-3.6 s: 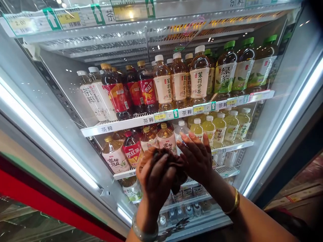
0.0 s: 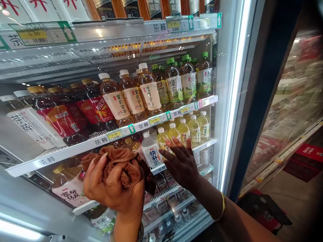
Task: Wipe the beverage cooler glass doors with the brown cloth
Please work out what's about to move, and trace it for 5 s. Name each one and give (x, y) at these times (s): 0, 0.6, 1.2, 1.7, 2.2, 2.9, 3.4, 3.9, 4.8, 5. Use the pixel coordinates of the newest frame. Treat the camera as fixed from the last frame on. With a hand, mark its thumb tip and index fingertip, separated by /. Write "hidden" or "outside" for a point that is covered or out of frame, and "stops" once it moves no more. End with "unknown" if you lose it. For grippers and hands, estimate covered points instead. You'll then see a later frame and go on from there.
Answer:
brown cloth: (121, 168) (146, 159) (179, 153) (179, 147) (198, 134) (206, 148) (200, 157) (208, 152) (221, 144) (223, 143)
left hand: (135, 162)/(127, 161) (156, 156)/(158, 155) (186, 156)/(184, 148) unknown
right hand: (166, 159)/(159, 150) (187, 147)/(184, 136) (188, 179)/(182, 162) (189, 161)/(180, 153) (202, 144)/(197, 136) (208, 153)/(206, 148) (203, 159)/(200, 154) unknown

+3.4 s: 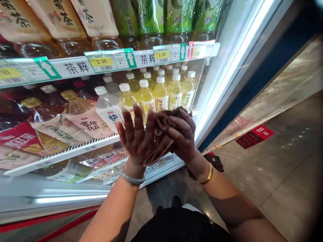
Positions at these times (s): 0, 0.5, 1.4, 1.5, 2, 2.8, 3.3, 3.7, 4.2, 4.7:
brown cloth: (166, 131) (177, 126) (197, 118) (199, 117) (203, 120) (200, 116) (193, 119) (195, 94) (210, 70) (243, 1)
left hand: (160, 130)/(151, 113) (163, 134)/(154, 116) (171, 129)/(168, 112) (187, 125)/(194, 107) (189, 121)/(196, 106) (184, 126)/(190, 107) (173, 121)/(178, 100) (172, 104)/(176, 71) (166, 82)/(178, 14) unknown

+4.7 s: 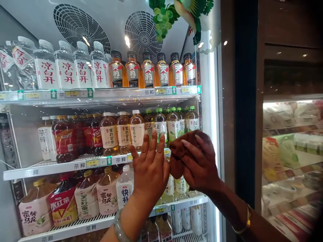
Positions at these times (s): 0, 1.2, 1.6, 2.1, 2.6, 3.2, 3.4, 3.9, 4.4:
brown cloth: (188, 153) (166, 127) (164, 126) (143, 132) (135, 137) (124, 143) (135, 151) (124, 144) (113, 143)
left hand: (164, 155)/(164, 135) (145, 144)/(140, 121) (132, 143)/(125, 120) (120, 147)/(109, 122) (112, 152)/(104, 128) (108, 153)/(100, 129) (97, 151)/(86, 126) (87, 152)/(78, 127) (79, 150)/(71, 126)
right hand: (181, 162)/(176, 152) (162, 130)/(158, 115) (157, 127)/(152, 114) (136, 133)/(131, 120) (128, 135)/(123, 122) (118, 143)/(113, 132) (125, 149)/(118, 141) (112, 143)/(104, 134) (101, 143)/(96, 134)

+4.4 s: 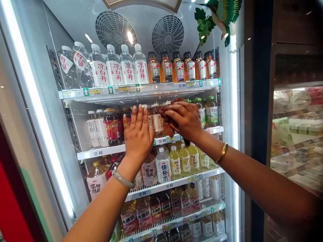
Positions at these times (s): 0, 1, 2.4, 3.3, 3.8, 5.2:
brown cloth: (177, 120) (161, 118) (133, 121) (95, 134) (93, 151) (128, 166)
left hand: (150, 127)/(147, 109) (146, 130)/(141, 111) (121, 132)/(111, 112) (83, 156)/(67, 138) (83, 170)/(65, 154) (121, 183)/(112, 169)
right hand: (166, 120)/(164, 114) (155, 120)/(153, 113) (126, 121)/(124, 116) (84, 139)/(81, 133) (85, 157)/(81, 152) (122, 174)/(119, 170)

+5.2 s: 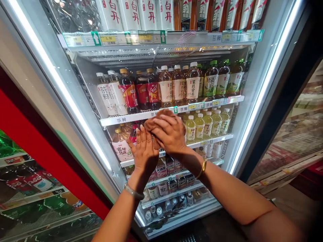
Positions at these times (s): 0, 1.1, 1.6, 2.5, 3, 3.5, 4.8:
brown cloth: (161, 128) (199, 135) (209, 130) (201, 129) (200, 135) (210, 132) (255, 121)
left hand: (153, 144)/(148, 130) (184, 141)/(176, 128) (183, 141)/(183, 127) (190, 138)/(189, 125) (190, 139)/(188, 125) (190, 141)/(189, 126) (228, 131)/(231, 118)
right hand: (157, 135)/(154, 131) (195, 139)/(193, 136) (199, 137)/(199, 135) (195, 136)/(193, 133) (195, 141)/(194, 138) (201, 135)/(199, 133) (245, 124)/(246, 123)

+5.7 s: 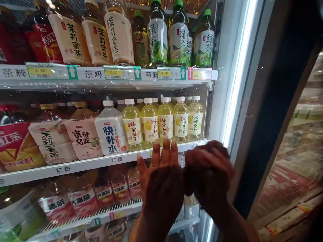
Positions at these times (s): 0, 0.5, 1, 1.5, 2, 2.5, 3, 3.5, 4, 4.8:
brown cloth: (206, 165) (193, 179) (179, 183) (183, 177) (179, 197) (140, 208) (125, 207) (122, 216) (126, 216) (102, 227)
left hand: (174, 164)/(173, 142) (175, 179)/(173, 158) (162, 183)/(162, 162) (161, 186)/(163, 162) (152, 195)/(151, 172) (94, 213)/(83, 188) (91, 217)/(77, 193) (91, 219)/(77, 194) (83, 222)/(70, 195) outside/(59, 217)
right hand: (195, 162)/(195, 158) (183, 175)/(183, 170) (170, 193)/(176, 165) (174, 175)/(175, 166) (164, 191)/(162, 184) (118, 214)/(110, 203) (104, 218)/(96, 201) (97, 226)/(88, 210) (99, 223)/(89, 210) (73, 241)/(61, 224)

